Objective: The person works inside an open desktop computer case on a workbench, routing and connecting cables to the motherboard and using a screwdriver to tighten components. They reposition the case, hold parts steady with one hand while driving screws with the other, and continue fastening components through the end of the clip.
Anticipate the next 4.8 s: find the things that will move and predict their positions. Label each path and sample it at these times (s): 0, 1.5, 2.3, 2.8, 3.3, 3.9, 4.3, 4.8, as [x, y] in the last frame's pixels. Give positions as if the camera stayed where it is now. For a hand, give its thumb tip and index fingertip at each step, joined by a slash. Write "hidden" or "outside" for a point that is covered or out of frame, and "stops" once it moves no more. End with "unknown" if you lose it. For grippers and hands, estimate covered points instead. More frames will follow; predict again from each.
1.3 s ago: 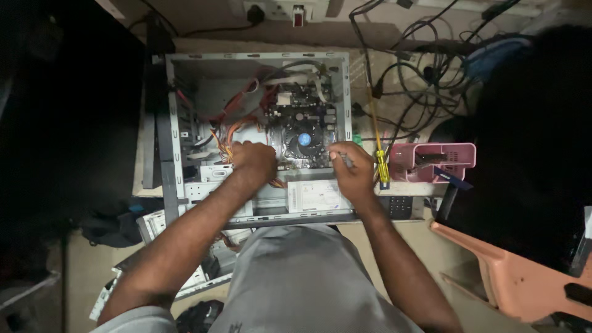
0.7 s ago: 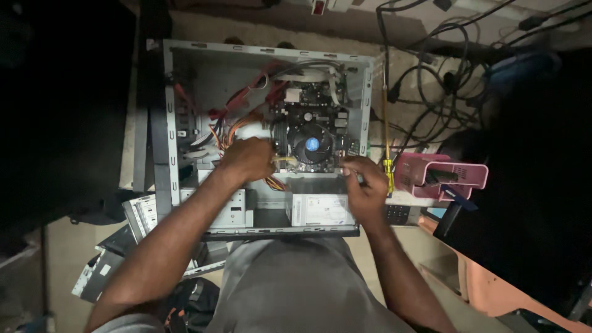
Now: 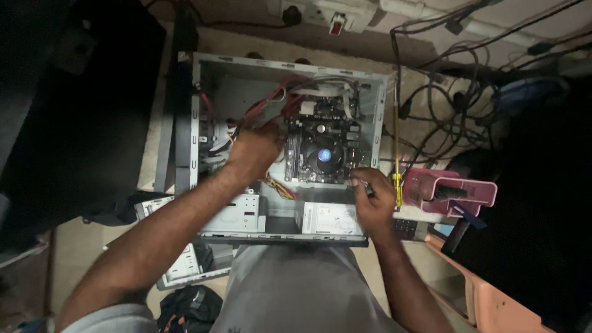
red SATA cables: [259, 106] [255, 93] [261, 99] [261, 99] [261, 99] [261, 99] [248, 94] [254, 93]
left hand: [266, 155]/[275, 141] [273, 119]/[265, 103] [322, 114]/[323, 107] [327, 111]/[326, 109] [333, 111]/[328, 107] [332, 100]/[323, 99] [280, 107]/[283, 97] [303, 106]/[302, 102]
right hand: [356, 180]/[356, 173] [354, 179]/[355, 171] [354, 178]/[355, 171] [318, 190]/[328, 168] [323, 184]/[326, 167] [324, 186]/[331, 174] stops

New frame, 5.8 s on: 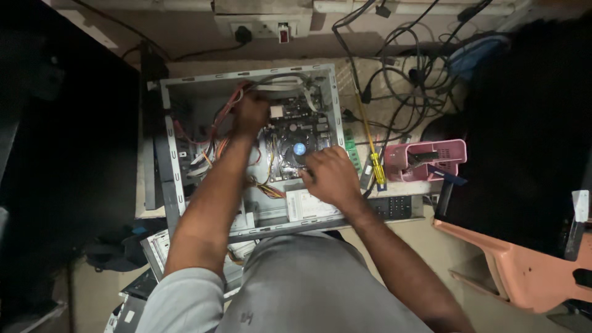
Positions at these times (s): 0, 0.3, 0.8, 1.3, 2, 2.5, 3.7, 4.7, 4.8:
red SATA cables: [228, 105] [230, 106] [235, 106] [235, 106] [235, 106] [235, 106] [235, 106] [243, 115] [246, 107]
grey front-panel cables: [282, 84] [282, 84] [282, 84] [282, 84] [282, 84] [282, 84] [288, 88] [275, 110] [265, 113]
left hand: [265, 96]/[266, 89] [262, 110]/[260, 111] [302, 102]/[297, 99] [297, 86]/[299, 79] [298, 83]/[299, 80] [292, 79]/[296, 71] [308, 91]/[306, 79] [267, 113]/[271, 115] [257, 114]/[258, 111]
right hand: [301, 173]/[305, 161] [301, 173]/[306, 163] [302, 173]/[305, 162] [302, 172]/[302, 159] [302, 172]/[303, 159] [302, 171]/[304, 160] [301, 172]/[306, 162] [304, 170]/[304, 158] [307, 152]/[305, 137]

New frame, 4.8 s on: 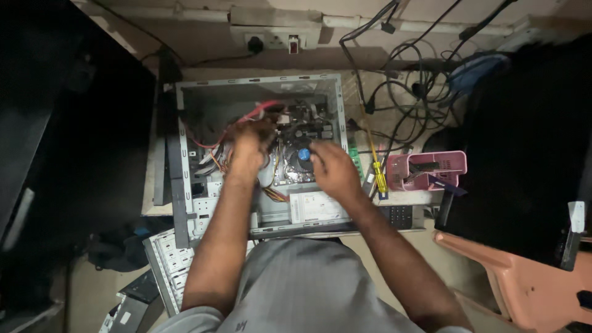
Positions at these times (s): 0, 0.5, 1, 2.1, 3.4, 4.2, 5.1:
red SATA cables: [254, 112] [236, 95] [238, 100] [250, 111] stops
grey front-panel cables: [273, 118] [266, 115] [276, 111] [296, 94] [296, 106] [300, 110] [266, 111]
left hand: [265, 119]/[266, 117] [238, 100]/[244, 99] [243, 119]/[238, 113] [286, 127]/[287, 125] [328, 98]/[324, 89] [323, 100]/[317, 98] [289, 115]/[291, 111]
right hand: [312, 156]/[310, 142] [275, 125]/[280, 119] [294, 118]/[299, 119] [324, 87]/[307, 79] [350, 157]/[347, 151] [301, 174]/[304, 171] [300, 173]/[301, 169]

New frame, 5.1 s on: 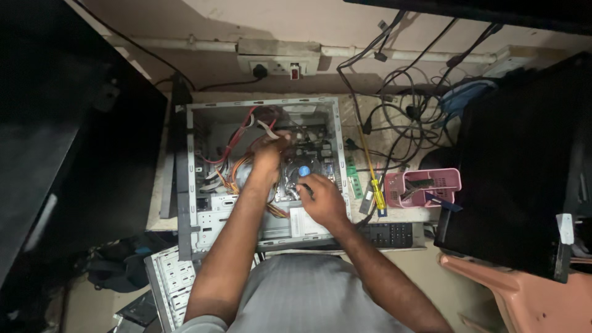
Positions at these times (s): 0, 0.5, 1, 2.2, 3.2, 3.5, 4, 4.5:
red SATA cables: [239, 135] [239, 135] [267, 135] [221, 137] [219, 125] [219, 138] [220, 158] [225, 148]
grey front-panel cables: [268, 130] [281, 147] [282, 148] [256, 122] [247, 135] [245, 132] [242, 126] [248, 131]
left hand: [290, 135]/[292, 131] [290, 163]/[293, 158] [257, 141]/[259, 133] [218, 121]/[221, 123] [226, 134]/[199, 126] [251, 152]/[267, 115] [260, 145]/[255, 130] [321, 142]/[321, 140]
right hand: [300, 188]/[301, 184] [292, 158]/[295, 141] [285, 178]/[285, 161] [322, 210]/[319, 197] [320, 212]/[319, 203] stops

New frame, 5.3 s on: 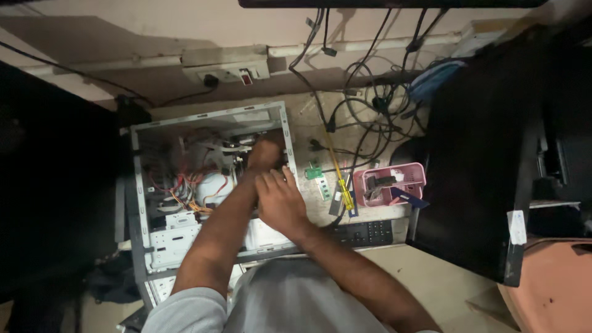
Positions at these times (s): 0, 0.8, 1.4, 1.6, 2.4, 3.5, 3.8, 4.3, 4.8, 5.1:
left hand: [282, 144]/[286, 135] [277, 150]/[283, 141] [246, 155]/[239, 154] [252, 162]/[246, 162] [245, 157]/[242, 153] [259, 150]/[264, 143] [261, 154]/[266, 144] [251, 149]/[260, 146] [254, 150]/[259, 144] [259, 154]/[262, 149]
right hand: [263, 197]/[259, 175] [261, 195]/[259, 178] [258, 193]/[257, 179] [269, 190]/[268, 184] [356, 259]/[349, 256] [307, 221]/[303, 215] [258, 168]/[258, 147] [254, 150]/[253, 144] [255, 152]/[257, 143] [254, 140]/[254, 142]

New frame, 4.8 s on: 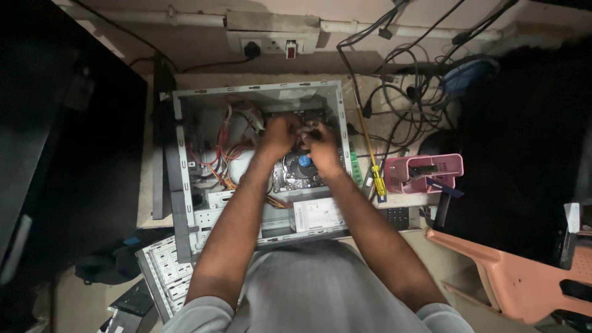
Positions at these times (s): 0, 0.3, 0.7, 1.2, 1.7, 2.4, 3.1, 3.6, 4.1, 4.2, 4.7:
yellow screwdriver: [375, 166] [375, 166] [375, 166] [375, 166] [375, 166] [370, 167] [439, 140] [464, 118] [439, 129] [439, 132] [436, 137]
left hand: [298, 129]/[303, 124] [303, 133]/[305, 129] [303, 132]/[301, 130] [298, 131]/[302, 129] [296, 131]/[295, 125] [289, 129]/[283, 132] [311, 144]/[307, 121] [315, 136]/[315, 129] [321, 133]/[324, 122] [323, 129]/[326, 120] [325, 129]/[328, 119]
right hand: [300, 131]/[301, 122] [302, 119]/[300, 121] [304, 117]/[300, 123] [308, 125]/[305, 117] [298, 132]/[299, 129] [371, 192]/[375, 181] [462, 148]/[471, 134] [501, 124]/[511, 106] [468, 131]/[470, 123] [467, 135]/[470, 126] [464, 144]/[470, 131]

